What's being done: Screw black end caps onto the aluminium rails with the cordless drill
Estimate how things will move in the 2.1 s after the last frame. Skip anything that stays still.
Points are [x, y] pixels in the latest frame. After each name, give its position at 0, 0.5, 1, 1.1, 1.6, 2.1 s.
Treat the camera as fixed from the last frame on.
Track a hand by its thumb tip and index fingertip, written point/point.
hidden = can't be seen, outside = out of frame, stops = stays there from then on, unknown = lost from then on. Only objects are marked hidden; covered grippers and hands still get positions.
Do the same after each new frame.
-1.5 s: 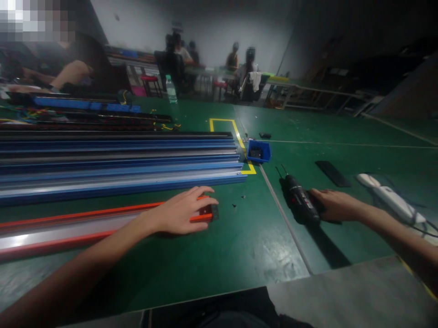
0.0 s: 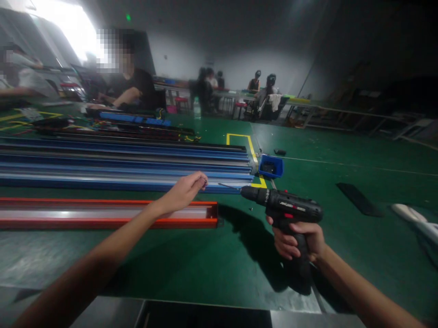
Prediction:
black cordless drill: [291, 215] [282, 220] [278, 221] stops
small black screw: [205, 187] [209, 196] [210, 199] stops
left hand: [206, 180]/[206, 187] [206, 194]/[207, 197] [206, 200]/[207, 198] [206, 199]/[208, 198] stops
right hand: [293, 226]/[273, 223] [288, 234]/[275, 238] [285, 234]/[272, 236] stops

